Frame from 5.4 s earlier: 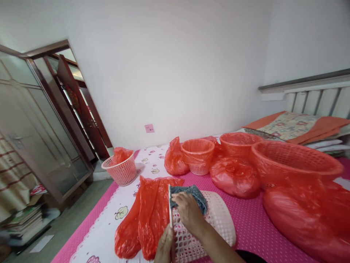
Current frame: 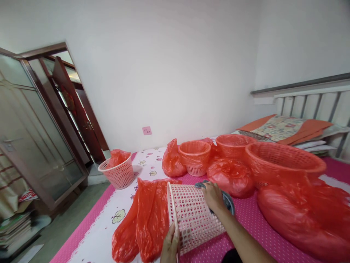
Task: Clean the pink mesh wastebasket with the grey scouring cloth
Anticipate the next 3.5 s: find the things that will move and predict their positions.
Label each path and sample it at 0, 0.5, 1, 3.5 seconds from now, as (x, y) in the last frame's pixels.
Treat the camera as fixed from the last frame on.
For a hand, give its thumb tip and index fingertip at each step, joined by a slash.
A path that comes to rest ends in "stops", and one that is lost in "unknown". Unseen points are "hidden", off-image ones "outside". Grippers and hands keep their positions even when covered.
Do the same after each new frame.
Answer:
grey scouring cloth: (223, 199) (195, 191) (195, 195) (225, 236)
left hand: (177, 233)/(179, 224) (177, 231)/(177, 223) (175, 226)/(177, 219) (176, 215)/(178, 210)
right hand: (204, 187)/(203, 185) (174, 186)/(175, 186) (175, 191)/(172, 191) (237, 217)/(235, 217)

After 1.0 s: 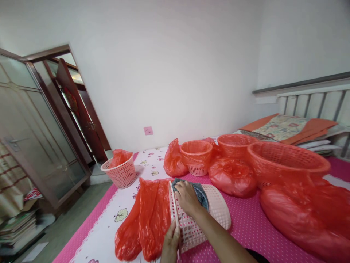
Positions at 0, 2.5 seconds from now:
pink mesh wastebasket: (199, 217) (196, 210)
grey scouring cloth: (197, 194) (226, 235)
left hand: (177, 225)/(178, 219) (178, 214)/(179, 209)
right hand: (177, 190)/(174, 190) (238, 217)/(237, 216)

